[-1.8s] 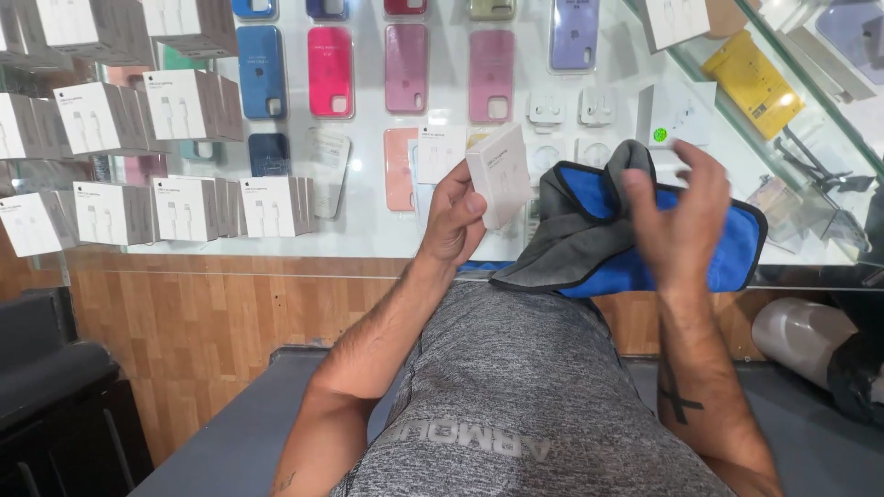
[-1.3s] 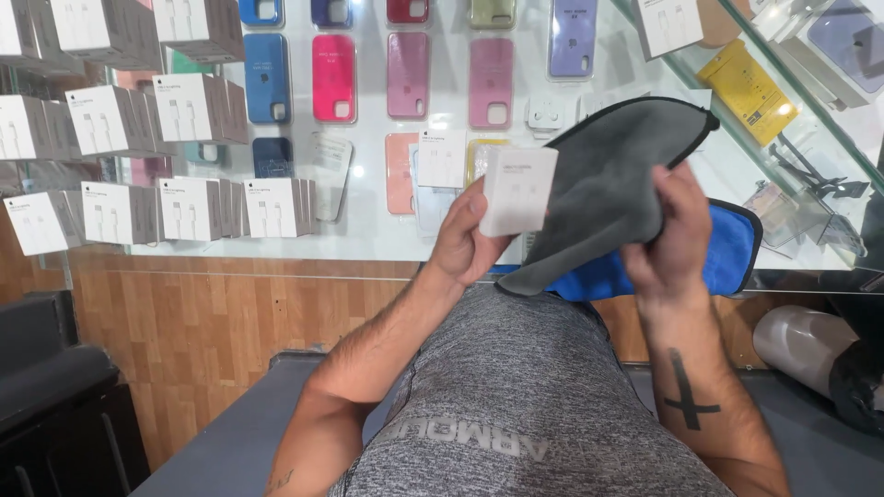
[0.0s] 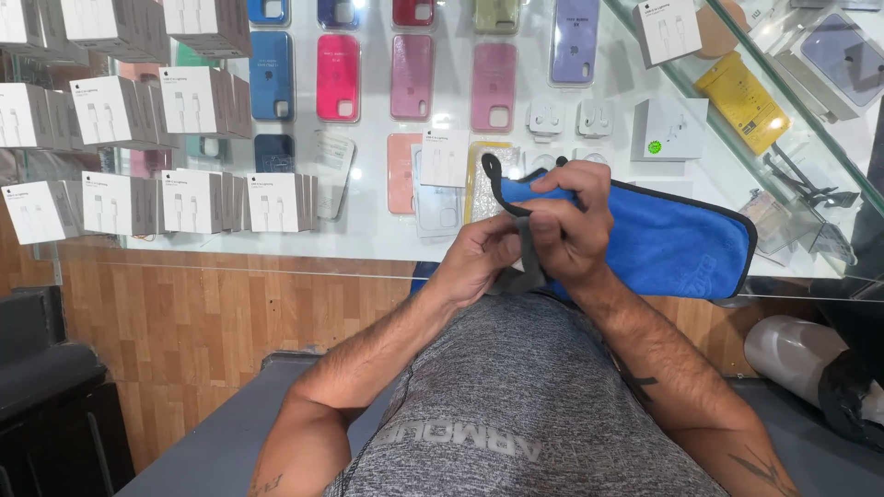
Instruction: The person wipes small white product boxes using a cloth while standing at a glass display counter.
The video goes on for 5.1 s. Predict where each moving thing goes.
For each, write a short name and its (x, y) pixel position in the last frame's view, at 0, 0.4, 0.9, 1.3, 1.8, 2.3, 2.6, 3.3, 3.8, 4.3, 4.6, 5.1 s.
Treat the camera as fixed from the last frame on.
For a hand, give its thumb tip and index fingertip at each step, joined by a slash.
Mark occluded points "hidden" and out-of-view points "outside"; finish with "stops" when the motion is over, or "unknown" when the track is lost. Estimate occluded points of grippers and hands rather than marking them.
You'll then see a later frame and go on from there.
gray and blue cleaning cloth: (522, 221) (530, 189) (551, 169) (537, 209) (538, 182) (560, 219) (607, 224) (603, 228) (603, 228) (603, 228) (603, 228) (617, 230)
small white cable box: (517, 248) (515, 225) (518, 182) (528, 177) (499, 185) (445, 156) (447, 148) stops
small white cable box: (670, 29) (670, 29) (670, 29) (670, 29) (670, 29) (670, 29) (670, 29) (670, 29) (636, 28) (503, 168) (502, 179) (502, 183)
left hand: (522, 241)/(532, 229) (508, 220)/(529, 194) (498, 197)/(515, 162) (499, 191)/(479, 141) (531, 209)/(472, 149) (475, 176)/(410, 126) (474, 163)/(414, 120) (464, 166)/(410, 124) (479, 191)/(483, 174) (494, 192)/(481, 147) (485, 195)/(487, 155) (475, 190)/(485, 157)
right hand: (540, 217)/(517, 208) (538, 207)/(536, 179) (550, 195)/(564, 137) (567, 174)/(558, 151) (547, 186)/(536, 178) (608, 187)/(597, 188) (692, 183)/(674, 183) (707, 95)/(748, 63) (617, 72)/(693, 1) (546, 201)/(565, 160) (695, 162)/(702, 136) (689, 213)/(697, 205)

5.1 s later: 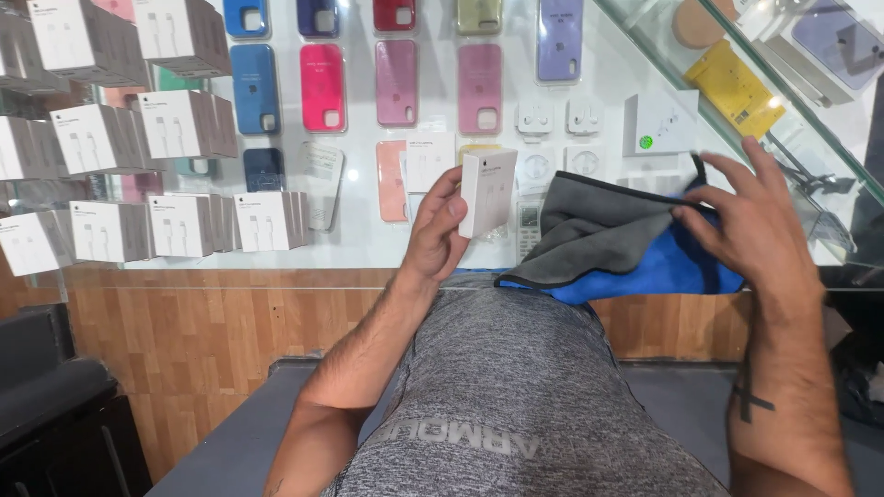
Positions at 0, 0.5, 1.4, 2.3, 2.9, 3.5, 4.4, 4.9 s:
gray and blue cleaning cloth: (608, 235) (553, 243) (518, 231) (547, 190) (520, 221) (516, 251) (547, 240) (544, 244)
small white cable box: (489, 193) (516, 194) hidden (519, 193) (498, 191) (430, 191) (431, 154) (348, 124)
left hand: (462, 202)/(471, 166) (497, 207)/(500, 163) (501, 234)/(502, 190) (491, 219)/(503, 181) (489, 223)/(463, 175) (461, 222)/(394, 168) (466, 178)/(410, 135) (375, 151)/(341, 117)
right hand: (682, 212)/(690, 203) (584, 243)/(589, 200) (520, 225)/(518, 195) (560, 207)/(544, 183) (547, 202)/(534, 210) (550, 219)/(541, 229) (579, 204)/(567, 214) (578, 206)/(569, 208)

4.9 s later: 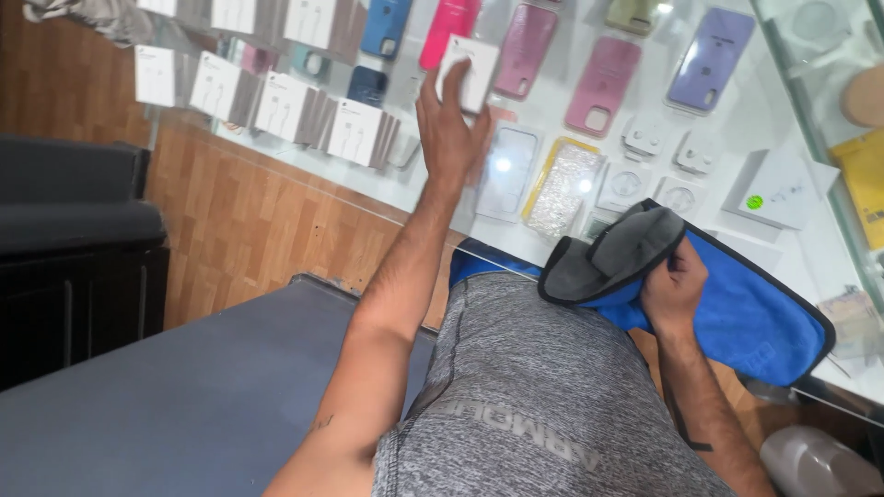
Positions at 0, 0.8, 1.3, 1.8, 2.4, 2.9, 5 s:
small white cable box: (467, 73) (407, 34) (397, 43) stops
left hand: (481, 109)/(465, 62) (423, 72)/(393, 18) (452, 170)/(406, 158) (364, 166)/(305, 154) (370, 161)/(306, 138) (387, 159)/(307, 123) (519, 224)/(519, 211)
right hand: (658, 238)/(647, 237) (660, 238)/(648, 241) (662, 234)/(646, 238) (656, 239)/(649, 252) (656, 240)/(650, 255) (658, 237)/(647, 237) outside

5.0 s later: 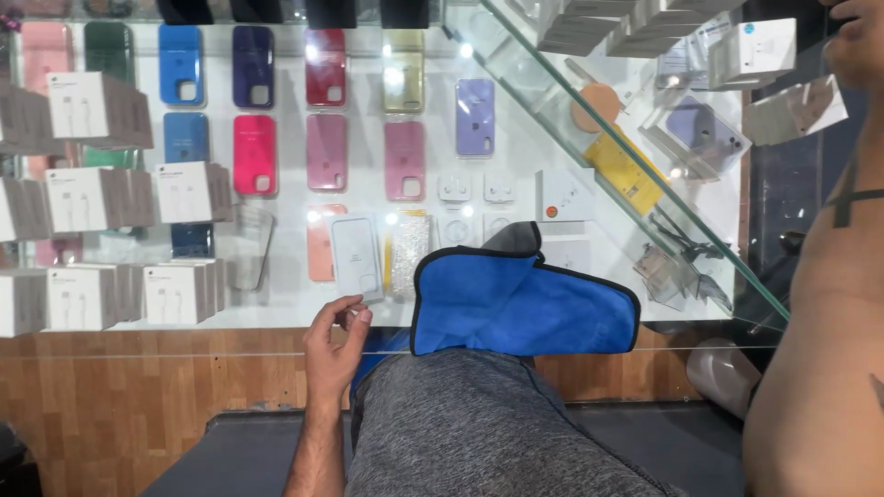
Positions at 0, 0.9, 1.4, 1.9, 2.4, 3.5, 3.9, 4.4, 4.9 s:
gray and blue cleaning cloth: (477, 290) (477, 290) (477, 290) (493, 313) (457, 321) (453, 284) (410, 309) (390, 293) (395, 281)
small white cable box: hidden hidden (430, 304) (386, 298) (378, 276) (404, 280) (399, 288) (403, 310) hidden
left hand: (365, 313)/(362, 300) (384, 307)/(385, 299) (431, 359)/(407, 277) (336, 283)/(392, 264) (338, 259)/(388, 237) (370, 266)/(409, 241) (376, 265)/(415, 241) (365, 281)/(420, 260) (371, 294)/(438, 315)

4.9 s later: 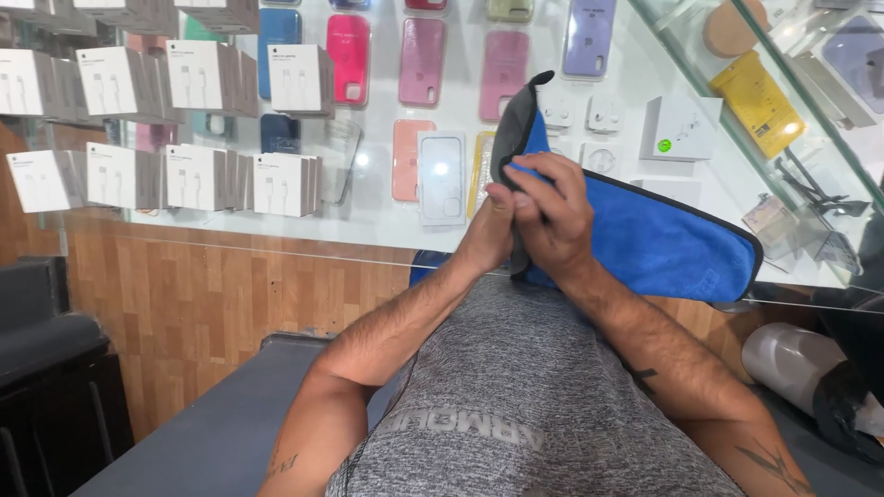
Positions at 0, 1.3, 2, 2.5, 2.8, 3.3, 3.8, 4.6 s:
gray and blue cleaning cloth: (522, 166) (528, 168) (518, 199) (521, 200) (522, 206) (524, 211) (527, 186) (525, 180)
small white cable box: hidden (517, 155) (506, 145) (256, 194) (255, 188) (264, 190) stops
left hand: (485, 185)/(542, 222) (530, 189)/(517, 146) (501, 173)/(498, 146) (299, 200)/(229, 190) (296, 193)/(218, 180) (332, 219)/(236, 203) (574, 253)/(572, 207) (564, 225)/(561, 205)
right hand: (516, 196)/(508, 171) (544, 177)/(543, 147) (541, 188)/(535, 183) (539, 197)/(534, 185) (538, 194)/(532, 184) (537, 201)/(532, 189) (711, 114)/(723, 96) outside

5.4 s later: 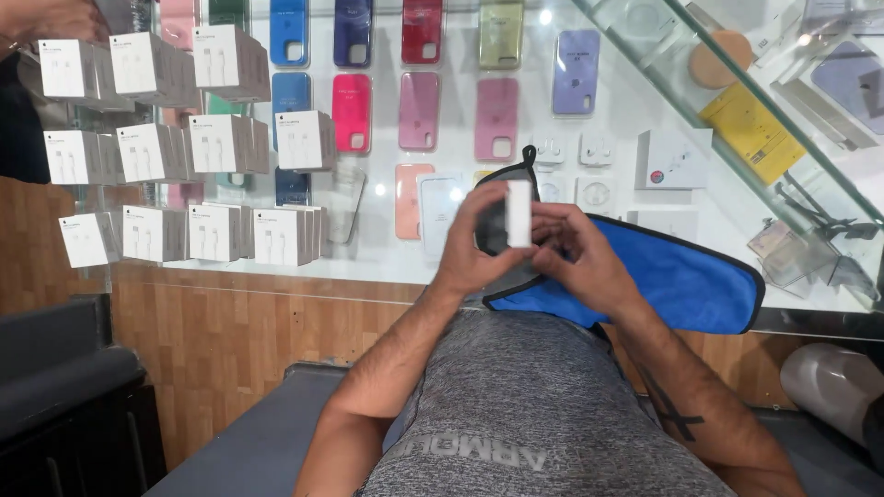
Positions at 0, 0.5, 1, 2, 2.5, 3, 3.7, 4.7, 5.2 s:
gray and blue cleaning cloth: (508, 242) (515, 248) (508, 240) (506, 268) (520, 247) (499, 250) (520, 234) (526, 273) (527, 275)
small white cable box: (519, 214) (441, 223) (457, 239) (465, 264) (475, 244) (475, 212) (466, 209) (275, 136) (295, 132)
left hand: (534, 248)/(505, 187) (411, 218)/(449, 184) (451, 209)/(489, 173) (455, 230)/(507, 184) (473, 230)/(503, 190) (470, 213)/(472, 186) (486, 204)/(456, 168) (313, 140)/(252, 109) (320, 141)/(277, 123)
right hand: (528, 255)/(537, 202) (517, 211)/(530, 201) (497, 256)/(503, 270) (487, 257)/(494, 247) (522, 217)/(523, 219) (484, 246)/(482, 240) (528, 222)/(527, 204) (558, 227)/(555, 222) (554, 230)/(552, 224)

